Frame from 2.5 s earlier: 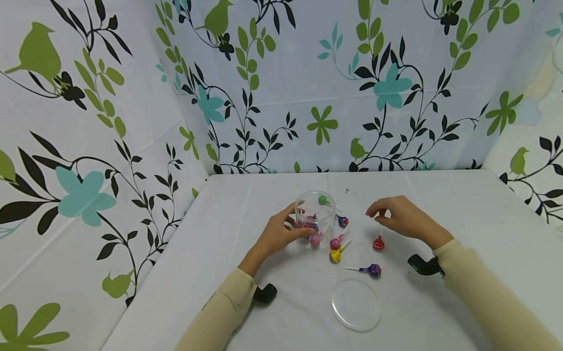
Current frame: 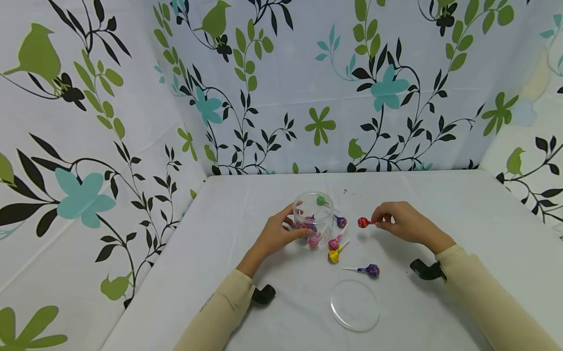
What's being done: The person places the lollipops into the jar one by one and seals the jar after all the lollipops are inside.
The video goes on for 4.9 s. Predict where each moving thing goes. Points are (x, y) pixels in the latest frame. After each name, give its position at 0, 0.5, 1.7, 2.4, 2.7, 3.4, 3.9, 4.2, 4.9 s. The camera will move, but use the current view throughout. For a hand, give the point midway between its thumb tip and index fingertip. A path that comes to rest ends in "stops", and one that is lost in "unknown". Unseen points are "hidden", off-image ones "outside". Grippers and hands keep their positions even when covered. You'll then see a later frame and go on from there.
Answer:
red lollipop: (364, 222) (355, 213) (322, 203) (313, 205) (311, 207) (314, 227) stops
right hand: (368, 224) (360, 214) (327, 204) (319, 205) (316, 207) (330, 203) (332, 209) (334, 214) (339, 221)

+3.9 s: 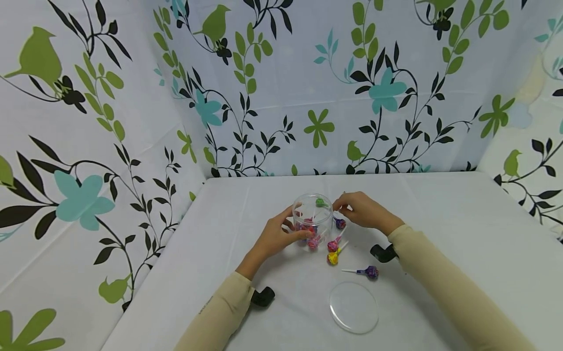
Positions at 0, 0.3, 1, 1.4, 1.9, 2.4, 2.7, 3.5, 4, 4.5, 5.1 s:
purple lollipop: (340, 224) (340, 224) (340, 224) (341, 222) (343, 213) (343, 206) (341, 202) (328, 196) (318, 200) (311, 204) (307, 206)
right hand: (332, 211) (333, 215) (338, 222) (341, 223) (343, 216) (343, 209) (341, 205) (328, 200) (318, 202) (312, 207) (307, 208)

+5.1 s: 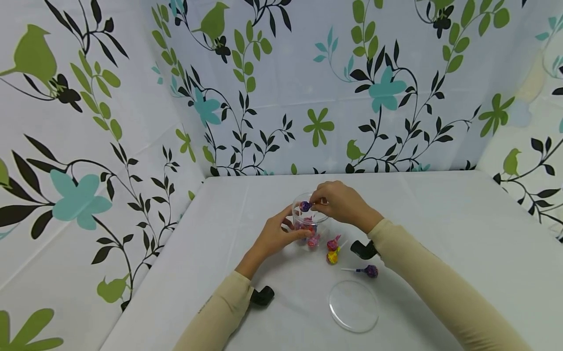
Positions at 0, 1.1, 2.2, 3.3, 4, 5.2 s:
purple lollipop: (306, 206) (306, 221) stops
pink lollipop: (333, 245) (333, 245) (333, 245) (342, 229) (344, 217) (319, 202)
right hand: (307, 207) (335, 214) (334, 237) (345, 225) (347, 215) (324, 202)

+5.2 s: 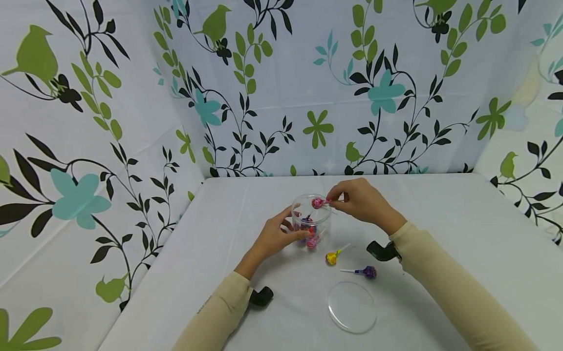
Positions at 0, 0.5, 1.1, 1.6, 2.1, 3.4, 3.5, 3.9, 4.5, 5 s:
pink lollipop: (318, 203) (311, 204) (307, 205) (304, 225) stops
yellow lollipop: (332, 258) (332, 258) (332, 258) (332, 258) (332, 258) (332, 258) (332, 258) (332, 257) (333, 249) (336, 238)
right hand: (323, 204) (316, 204) (311, 205) (321, 200) (334, 224) (334, 248) (334, 249) (333, 251) (335, 245) (338, 235)

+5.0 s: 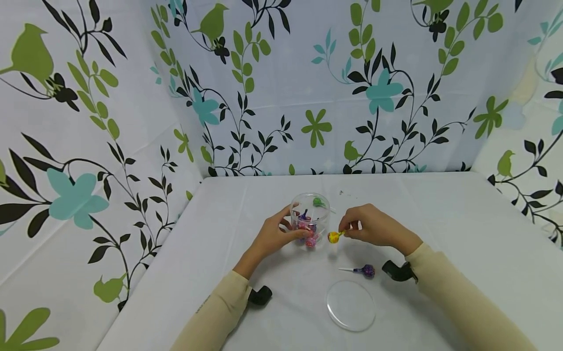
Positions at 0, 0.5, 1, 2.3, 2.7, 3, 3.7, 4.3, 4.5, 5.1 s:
yellow lollipop: (334, 237) (328, 227) (320, 213) (323, 228) stops
right hand: (336, 234) (331, 224) (324, 212) (324, 203) (336, 215) (340, 223) (354, 248) (360, 269) (361, 271) (360, 263)

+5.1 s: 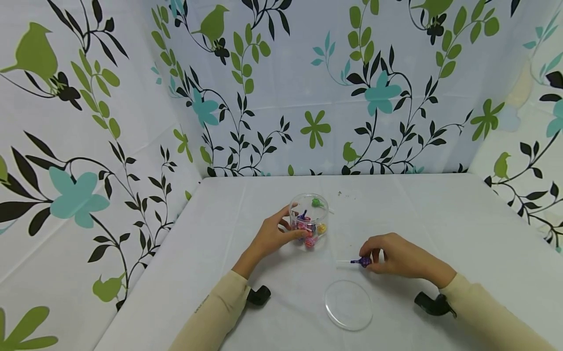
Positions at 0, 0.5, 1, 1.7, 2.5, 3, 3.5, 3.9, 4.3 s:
purple lollipop: (363, 261) (357, 238) (345, 218) (322, 205) (319, 237) stops
right hand: (359, 262) (351, 241) (340, 221) (318, 209) (312, 209) (323, 199) (320, 202) (320, 205) (322, 207)

